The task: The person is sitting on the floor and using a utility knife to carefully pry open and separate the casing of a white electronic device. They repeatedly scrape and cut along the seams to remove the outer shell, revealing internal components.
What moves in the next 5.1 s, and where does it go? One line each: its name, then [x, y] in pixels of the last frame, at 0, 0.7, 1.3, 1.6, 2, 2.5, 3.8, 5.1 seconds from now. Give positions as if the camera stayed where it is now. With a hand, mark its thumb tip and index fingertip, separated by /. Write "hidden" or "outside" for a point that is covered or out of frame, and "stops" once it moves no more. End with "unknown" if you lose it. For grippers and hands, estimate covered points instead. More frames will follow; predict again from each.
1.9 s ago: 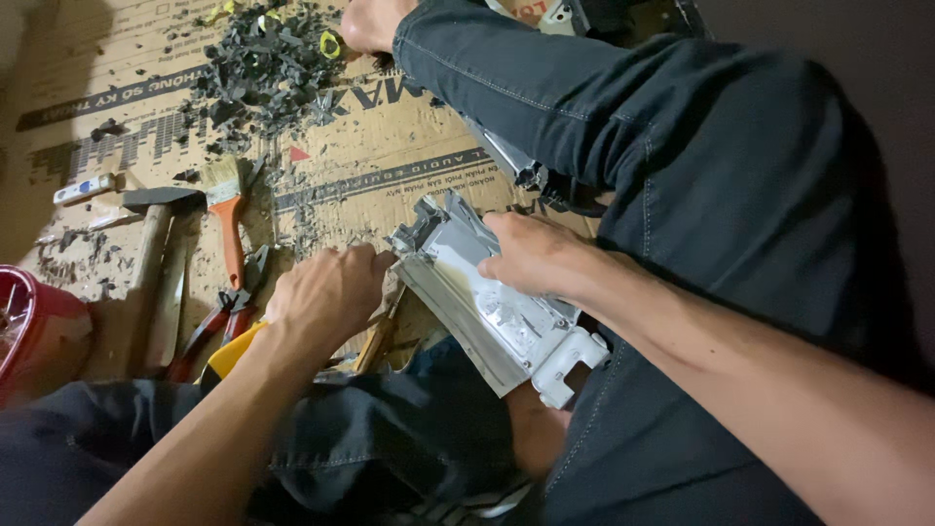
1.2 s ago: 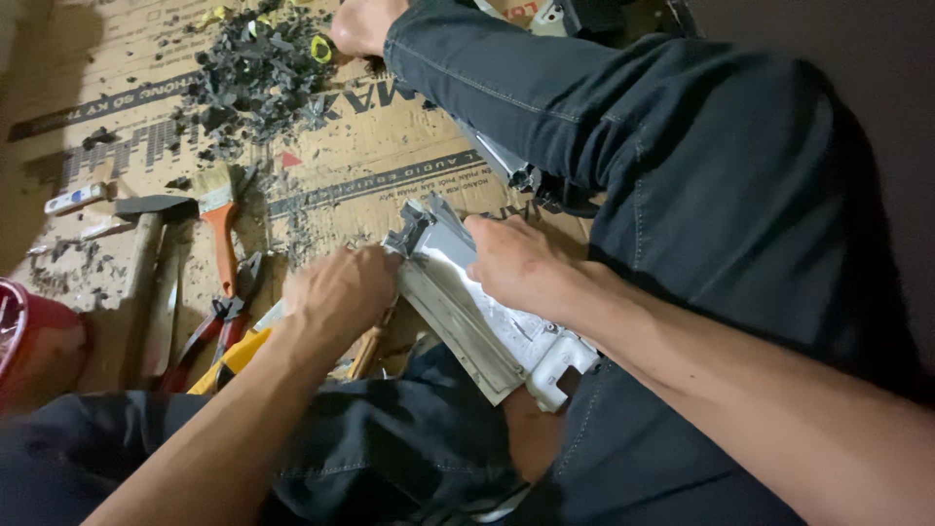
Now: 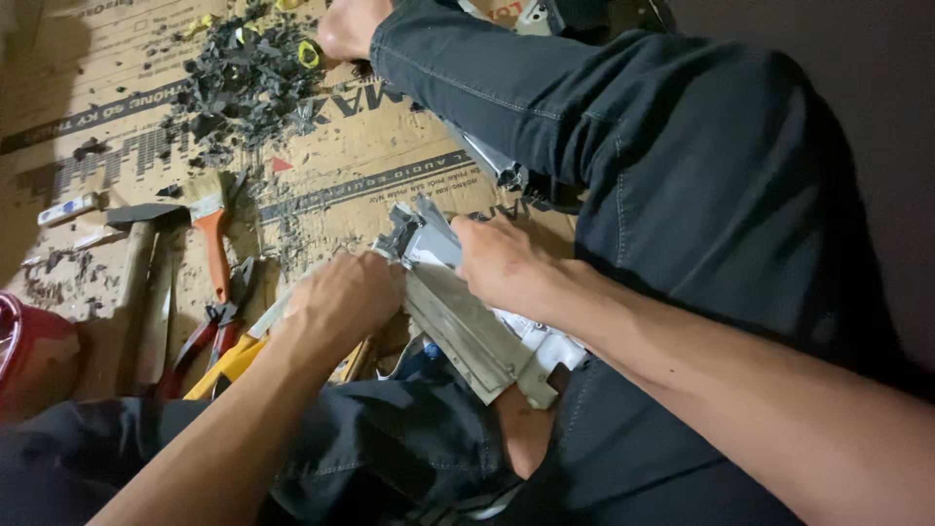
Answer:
white and grey device casing: [470, 304] [473, 305] [473, 306] [465, 305] [474, 307] [463, 252] [456, 247] [448, 250]
orange-handled paintbrush: [210, 228] [210, 228] [210, 228] [210, 228] [210, 228] [210, 228] [387, 220] [349, 220]
yellow and black utility knife: hidden [230, 361] [225, 361] [222, 360] [223, 362] [285, 293] hidden [212, 326]
left hand: [399, 275]/[379, 298] [385, 270]/[382, 297] [384, 273]/[369, 297] [383, 276]/[374, 299] [392, 279]/[377, 312] [366, 248]/[357, 268] [409, 212]/[409, 231] [353, 222]/[335, 221]
right hand: [463, 282]/[465, 257] [463, 277]/[473, 255] [459, 275]/[468, 250] [458, 273]/[461, 224] [460, 276]/[473, 253] [470, 218]/[479, 201] [484, 234]/[476, 216] [483, 242]/[474, 221]

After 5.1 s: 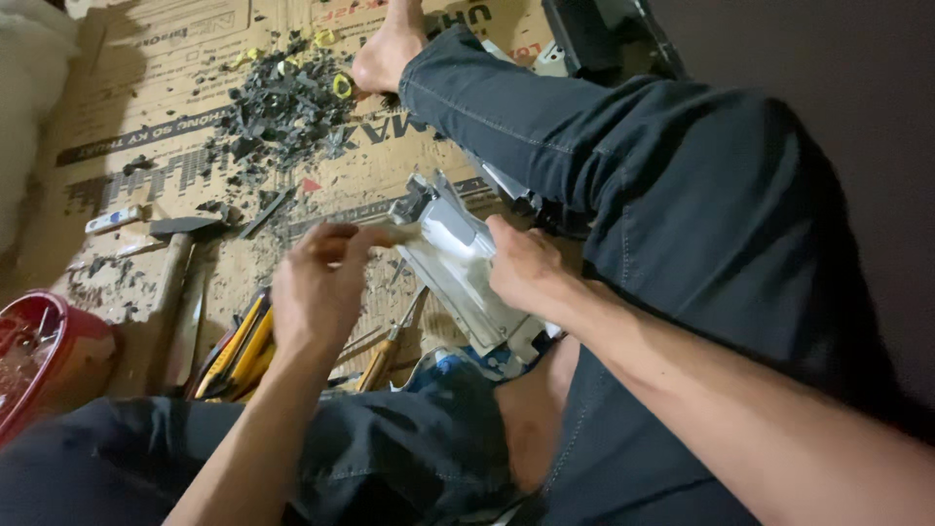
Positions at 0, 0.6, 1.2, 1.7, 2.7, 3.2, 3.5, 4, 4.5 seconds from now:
orange-handled paintbrush: [373, 237] [408, 236] [302, 215] stops
yellow-handled metal file: [260, 362] [260, 362] [260, 362] [312, 336] [315, 281] [317, 252] [312, 244] [310, 264] [311, 276]
left hand: [378, 238]/[362, 238] [402, 207]/[397, 224] [404, 352]/[390, 328] [346, 326]/[338, 318] [388, 248]/[369, 264] [398, 248]/[384, 265] [390, 231]/[375, 257] [391, 250]/[380, 270] [385, 258]/[376, 277]
right hand: [499, 262]/[491, 242] [471, 222]/[494, 249] [495, 253]/[497, 241] [495, 258]/[500, 244] [492, 268]/[489, 239] [496, 275]/[493, 242] [499, 274]/[497, 241] [497, 275]/[486, 241] [505, 278]/[485, 242]

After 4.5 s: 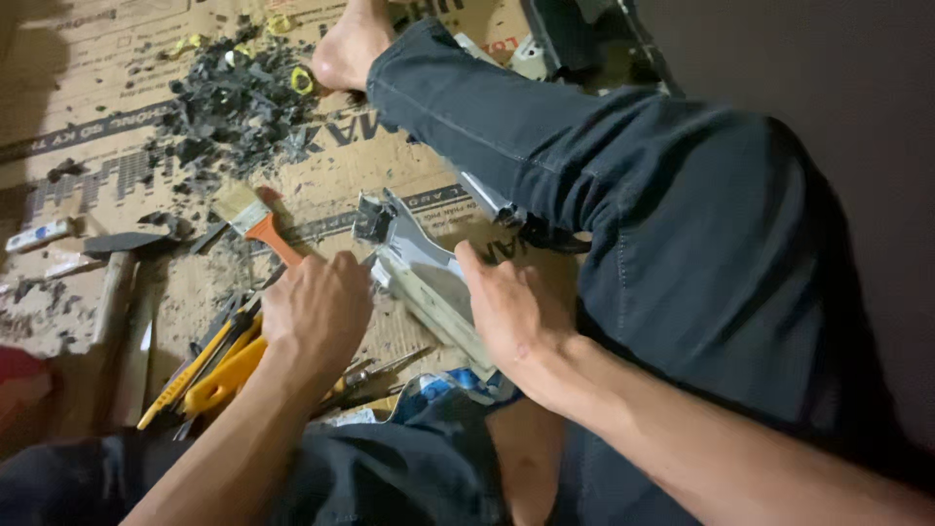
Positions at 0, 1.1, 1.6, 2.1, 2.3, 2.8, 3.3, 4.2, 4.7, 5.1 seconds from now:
yellow-handled metal file: [275, 336] [276, 342] [279, 341] [282, 341] [281, 345] [290, 344] [288, 357] [324, 398] [311, 385] [308, 415]
left hand: [358, 278]/[349, 296] [364, 281]/[360, 294] [362, 276]/[357, 290] [363, 269]/[357, 286] [368, 275]/[359, 291] [364, 279]/[364, 288] [373, 287]/[370, 300] [415, 315]/[409, 336] [384, 315]/[377, 338] [388, 316]/[385, 341]
right hand: [487, 293]/[465, 255] [486, 291]/[459, 260] [489, 283]/[465, 255] [484, 282]/[461, 262] [483, 281]/[462, 259] [487, 284]/[474, 269] [481, 294]/[458, 259] [479, 288]/[462, 256] [458, 291]/[448, 257] [432, 278]/[464, 279]

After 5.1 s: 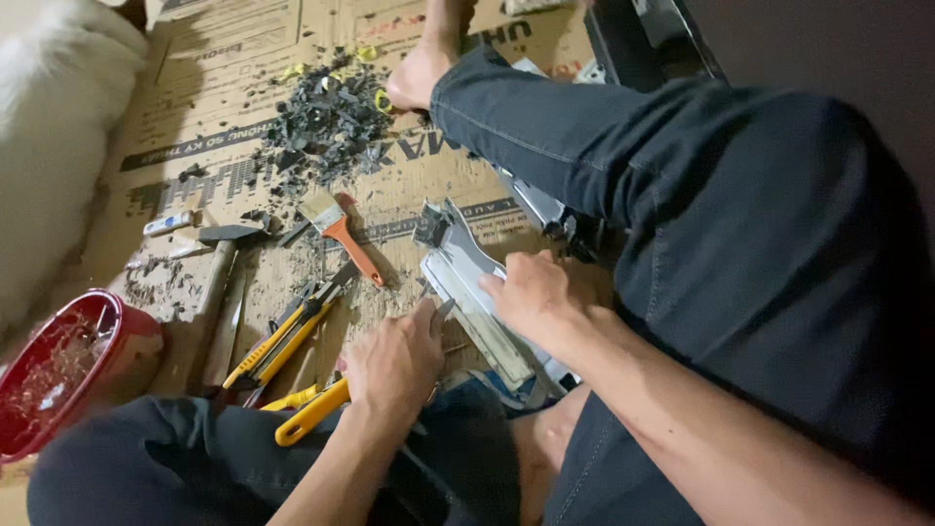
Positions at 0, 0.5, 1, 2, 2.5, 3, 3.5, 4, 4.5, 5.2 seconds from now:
white and grey device casing: [485, 300] [500, 293] [517, 330] [511, 332] [516, 335] [514, 329] stops
yellow-handled metal file: [359, 377] [361, 368] [361, 353] [352, 351] [353, 352] [349, 345] [332, 358] [327, 339] [324, 345] [330, 352]
left hand: [437, 312]/[433, 335] [446, 307]/[436, 329] [451, 302]/[437, 320] [452, 303]/[437, 321] [449, 306]/[437, 320] [440, 300]/[434, 317] [416, 304]/[406, 324] [404, 303]/[400, 321] [401, 308]/[401, 325] [408, 312]/[407, 325]
right hand: [481, 283]/[511, 286] [489, 251]/[491, 228] [506, 272]/[506, 271] [509, 282]/[503, 276] [506, 277]/[501, 269] [504, 286]/[501, 280] [506, 278]/[505, 264] [505, 281]/[497, 268] [511, 280]/[503, 268] [505, 275]/[496, 262]

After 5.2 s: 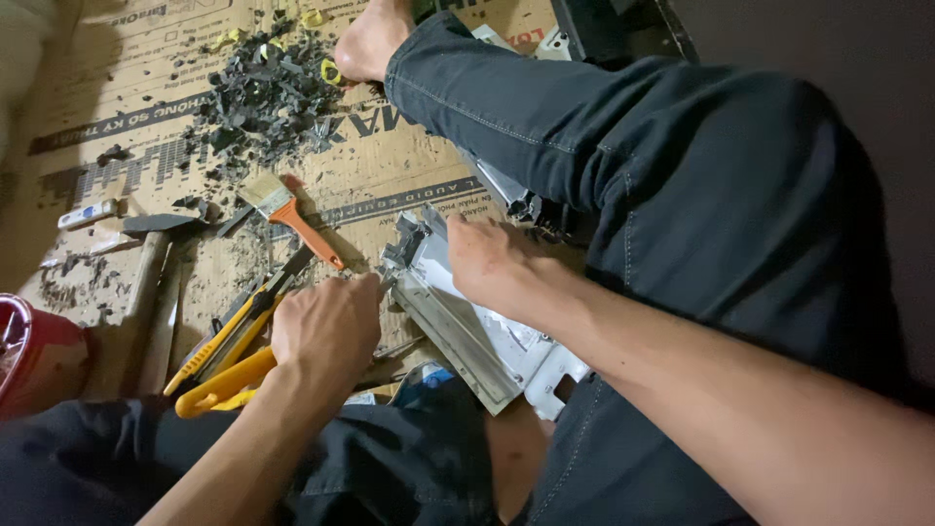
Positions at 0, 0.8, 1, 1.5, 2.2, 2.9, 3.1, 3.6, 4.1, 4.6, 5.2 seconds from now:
yellow-handled metal file: [280, 351] [276, 357] [273, 349] [275, 332] [279, 297] [326, 243] [306, 246] [257, 333] [268, 307] [274, 271] [283, 270]
left hand: [366, 304]/[367, 317] [367, 303]/[365, 323] [368, 291]/[370, 316] [380, 294]/[363, 319] [362, 297]/[363, 293] [367, 281]/[396, 283] [357, 278]/[385, 281] [332, 311]/[345, 293] [356, 289]/[359, 301] [353, 294]/[365, 291] [381, 296]/[378, 304]
right hand: [470, 259]/[460, 246] [474, 257]/[465, 248] [467, 260]/[461, 244] [471, 255]/[460, 247] [472, 257]/[464, 253] [466, 259]/[462, 243] [464, 258]/[456, 252] [419, 259]/[472, 244] [451, 265]/[457, 232] [453, 260]/[450, 235] [454, 256]/[444, 227]

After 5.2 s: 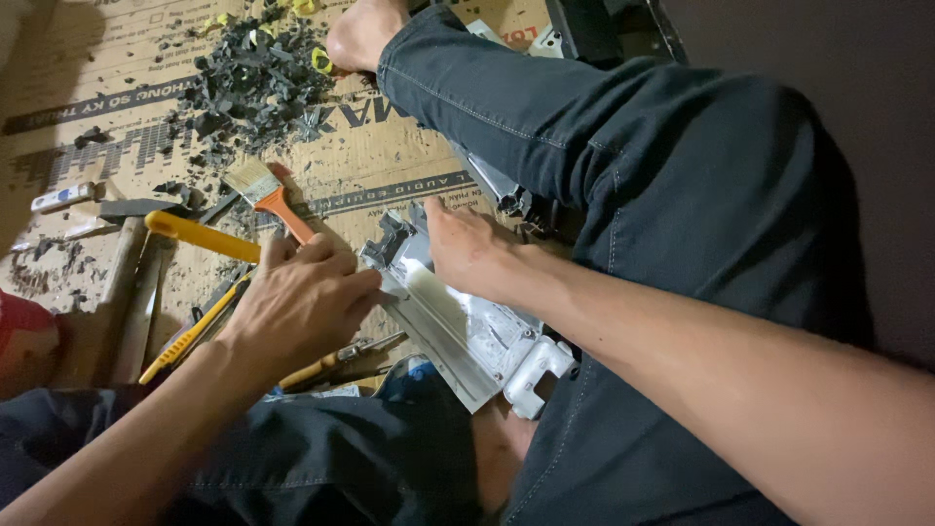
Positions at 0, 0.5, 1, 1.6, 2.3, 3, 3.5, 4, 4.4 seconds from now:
white and grey device casing: [462, 307] [461, 313] [462, 313] [460, 314] [457, 315] [456, 317] [459, 317] [457, 318] [469, 290]
yellow-handled metal file: [270, 259] [266, 265] [260, 279] [254, 243] [243, 285] [237, 306] [242, 277] [252, 271] [204, 300]
left hand: [371, 288]/[367, 296] [385, 275]/[362, 295] [383, 279]/[359, 302] [366, 279]/[340, 287] [363, 286]/[344, 292] [347, 296]/[336, 304] [351, 275]/[339, 289] [366, 287]/[351, 298] [317, 286]/[313, 296]
right hand: [445, 251]/[435, 222] [449, 251]/[436, 229] [447, 254]/[434, 227] [448, 254]/[433, 220] [445, 251]/[430, 229] [439, 254]/[428, 243] [440, 255]/[431, 242] [437, 255]/[428, 240] [458, 222]/[459, 199]

